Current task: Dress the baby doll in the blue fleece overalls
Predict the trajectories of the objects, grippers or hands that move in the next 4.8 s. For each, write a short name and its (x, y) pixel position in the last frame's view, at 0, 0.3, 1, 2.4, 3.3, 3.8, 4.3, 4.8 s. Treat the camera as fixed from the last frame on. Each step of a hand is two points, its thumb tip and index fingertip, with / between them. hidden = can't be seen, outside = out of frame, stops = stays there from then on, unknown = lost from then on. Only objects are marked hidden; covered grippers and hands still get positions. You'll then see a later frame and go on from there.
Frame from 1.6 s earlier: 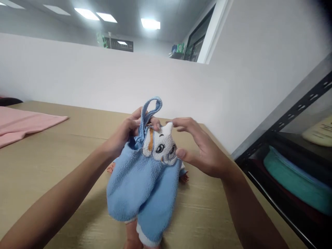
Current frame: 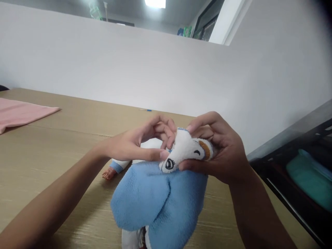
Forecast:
blue fleece overalls: (163, 188) (165, 193) (152, 185) (170, 179) (174, 173) (172, 204) (151, 231) (155, 197)
left hand: (169, 160)/(176, 136) (173, 159)/(185, 138) (158, 133)/(159, 126) (148, 149)/(152, 148) (158, 154)/(161, 161) (155, 212)/(155, 191) (134, 227)/(137, 215) (139, 189)/(139, 186)
right hand: (175, 170)/(189, 133) (176, 175)/(186, 138) (179, 174)/(174, 160) (172, 183)/(157, 155) (189, 168)/(181, 168) (171, 213)/(165, 192) (161, 229)/(154, 224) (160, 186)/(158, 185)

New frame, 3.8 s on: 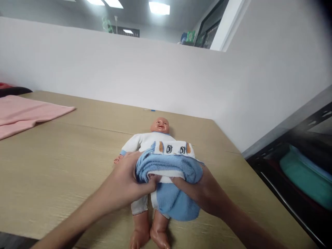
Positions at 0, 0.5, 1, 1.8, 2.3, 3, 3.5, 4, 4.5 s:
blue fleece overalls: (170, 173) (154, 200) (157, 177) (146, 217) (146, 218) (155, 198) (162, 186) (164, 187) (170, 185)
left hand: (158, 177)/(158, 166) (141, 195)/(143, 190) (145, 170)/(144, 169) (131, 206)/(132, 195) (130, 212)/(136, 192) (134, 190)/(137, 174) (136, 178)/(138, 173) (158, 169)/(159, 153) (164, 172)/(172, 165)
right hand: (169, 177)/(165, 165) (162, 199)/(156, 195) (162, 170)/(160, 169) (149, 205)/(153, 204) (151, 214)/(149, 201) (157, 193)/(155, 191) (170, 177)/(170, 169) (183, 174)/(175, 167) (184, 180)/(177, 174)

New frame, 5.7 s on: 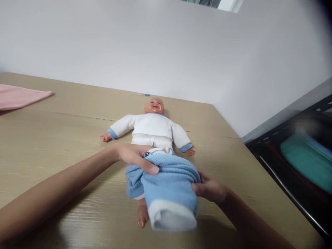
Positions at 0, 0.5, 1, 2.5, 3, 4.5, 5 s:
blue fleece overalls: (166, 183) (163, 168) (162, 185) (160, 177) (153, 174) (153, 155) (153, 159)
baby doll in white clothes: (152, 140) (152, 140) (152, 140) (152, 144) (151, 145) (153, 147) (152, 148)
left hand: (156, 178)/(166, 175) (157, 174)/(165, 174) (156, 189)/(162, 184) (161, 190)/(163, 181) (142, 176)/(143, 162) (138, 127)/(137, 133) (138, 136)/(142, 137)
right hand: (189, 188)/(172, 182) (176, 183)/(167, 163) (165, 198)/(162, 195) (179, 186)/(177, 184) (177, 163)/(178, 160) (169, 133)/(168, 135) (176, 137)/(171, 137)

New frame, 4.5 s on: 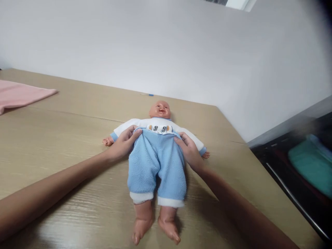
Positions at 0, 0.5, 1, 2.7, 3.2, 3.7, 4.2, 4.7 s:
blue fleece overalls: (157, 159) (157, 163) (159, 165) (157, 162) (164, 163) stops
left hand: (144, 130)/(142, 135) (143, 139)/(146, 140) (143, 135)/(148, 138) (139, 131)/(141, 131) (141, 133)/(141, 134) (142, 135)/(143, 137) (140, 130)/(139, 133) (141, 131)/(140, 136)
right hand: (174, 137)/(173, 138) (182, 141)/(176, 140) (181, 142)/(174, 141) (179, 146)/(178, 149) unknown

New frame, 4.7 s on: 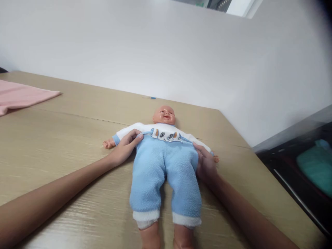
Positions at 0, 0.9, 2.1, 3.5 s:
left hand: (144, 134)/(142, 139) (141, 135)/(141, 139) (139, 133)/(140, 133) (133, 126)/(133, 127)
right hand: (191, 142)/(185, 140) (195, 142)/(189, 142) (141, 133)/(132, 126) (153, 122)/(161, 122)

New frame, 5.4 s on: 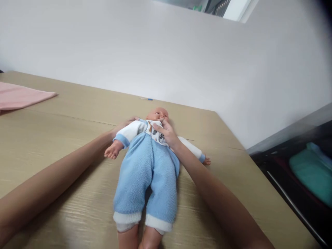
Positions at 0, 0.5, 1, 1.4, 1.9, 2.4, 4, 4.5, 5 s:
blue fleece overalls: (150, 168) (152, 168) (151, 170) (151, 171) (150, 172) (149, 174) (149, 176) (149, 172) (151, 172)
right hand: (152, 124)/(159, 124) (153, 124)/(160, 124) (156, 128)/(160, 126) (163, 136)/(166, 137) (191, 162)/(191, 148) (191, 142)/(199, 137) unknown

